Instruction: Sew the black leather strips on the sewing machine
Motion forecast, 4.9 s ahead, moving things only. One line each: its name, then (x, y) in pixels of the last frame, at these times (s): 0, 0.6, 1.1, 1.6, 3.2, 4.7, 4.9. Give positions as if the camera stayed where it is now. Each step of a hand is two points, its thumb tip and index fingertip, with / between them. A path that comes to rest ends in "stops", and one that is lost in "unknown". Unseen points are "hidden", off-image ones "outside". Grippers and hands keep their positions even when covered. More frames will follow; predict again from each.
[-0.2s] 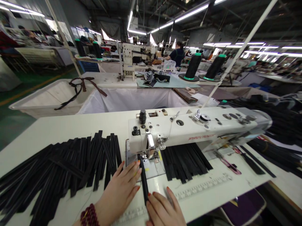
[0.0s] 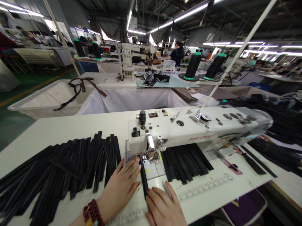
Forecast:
black leather strip: (144, 178) (141, 166) (141, 160) hidden (137, 190) (144, 182) (143, 174)
left hand: (137, 180)/(142, 168) (136, 170)/(140, 161) (136, 170)/(139, 165) (137, 169)/(139, 162) (141, 183)/(142, 185) (138, 184)/(143, 169) (137, 175)/(141, 164)
right hand: (143, 208)/(144, 198) (147, 180)/(141, 176) (143, 167)/(140, 162) (150, 192)/(143, 183) outside/(132, 225) (147, 216)/(145, 211) (144, 217)/(143, 200)

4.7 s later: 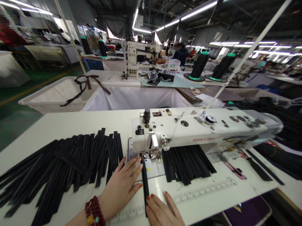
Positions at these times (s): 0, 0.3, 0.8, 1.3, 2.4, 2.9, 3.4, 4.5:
black leather strip: (145, 180) (144, 172) (144, 164) (143, 159) (124, 150) stops
black leather strip: hidden hidden hidden hidden hidden (145, 183) (145, 180) (144, 172)
left hand: (139, 182)/(144, 168) (139, 173)/(142, 162) (138, 171)/(141, 163) (140, 170)/(141, 164) (136, 174)/(142, 166) (138, 178)/(143, 168) (138, 176)/(143, 166) (139, 169)/(141, 163)
right hand: (147, 214)/(145, 209) (144, 215)/(144, 198) (140, 195)/(142, 182) (139, 176)/(140, 164) unknown

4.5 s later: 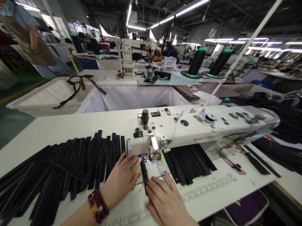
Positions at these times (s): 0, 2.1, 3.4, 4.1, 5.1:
black leather strip: (144, 173) (141, 191) (146, 183) (143, 168) hidden
left hand: (139, 171)/(141, 164) (135, 192)/(139, 200) (140, 187)/(144, 173) (139, 171)/(140, 165) (139, 170)/(139, 165)
right hand: (144, 201)/(145, 190) outside (150, 219)/(148, 209) (149, 184)/(143, 177) (154, 172)/(146, 167)

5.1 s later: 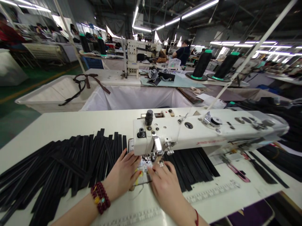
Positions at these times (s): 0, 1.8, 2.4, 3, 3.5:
black leather strip: hidden (147, 183) (146, 183) (147, 184) (145, 175)
left hand: (140, 170)/(140, 165) (137, 182)/(144, 171) (139, 179)/(145, 167) (141, 179)/(144, 169) (139, 170)/(141, 164)
right hand: (155, 173)/(147, 168) (156, 210)/(150, 208) (155, 213)/(148, 208) (153, 222)/(147, 211) (147, 197)/(146, 191)

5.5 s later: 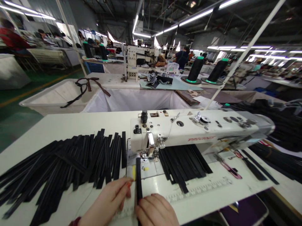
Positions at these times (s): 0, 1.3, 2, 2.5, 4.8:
black leather strip: (139, 182) (143, 179) (142, 166) (141, 160) (122, 147)
left hand: (130, 183)/(134, 191) (136, 181)/(142, 169) (138, 169)/(140, 163) (136, 168)/(138, 165) (137, 178)/(142, 167)

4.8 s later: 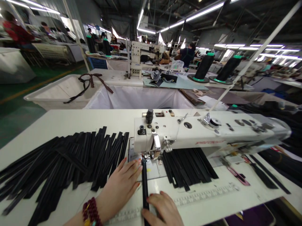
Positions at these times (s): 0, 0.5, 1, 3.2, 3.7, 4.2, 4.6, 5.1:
black leather strip: (145, 185) (144, 182) (144, 180) hidden hidden (135, 188) (144, 177) (144, 173)
right hand: (146, 212)/(144, 208) (150, 209)/(142, 206) (148, 206)/(142, 201) (145, 169)/(142, 164) (146, 173)/(141, 168) (134, 223)/(129, 222) (149, 204)/(143, 198) (147, 197)/(143, 193)

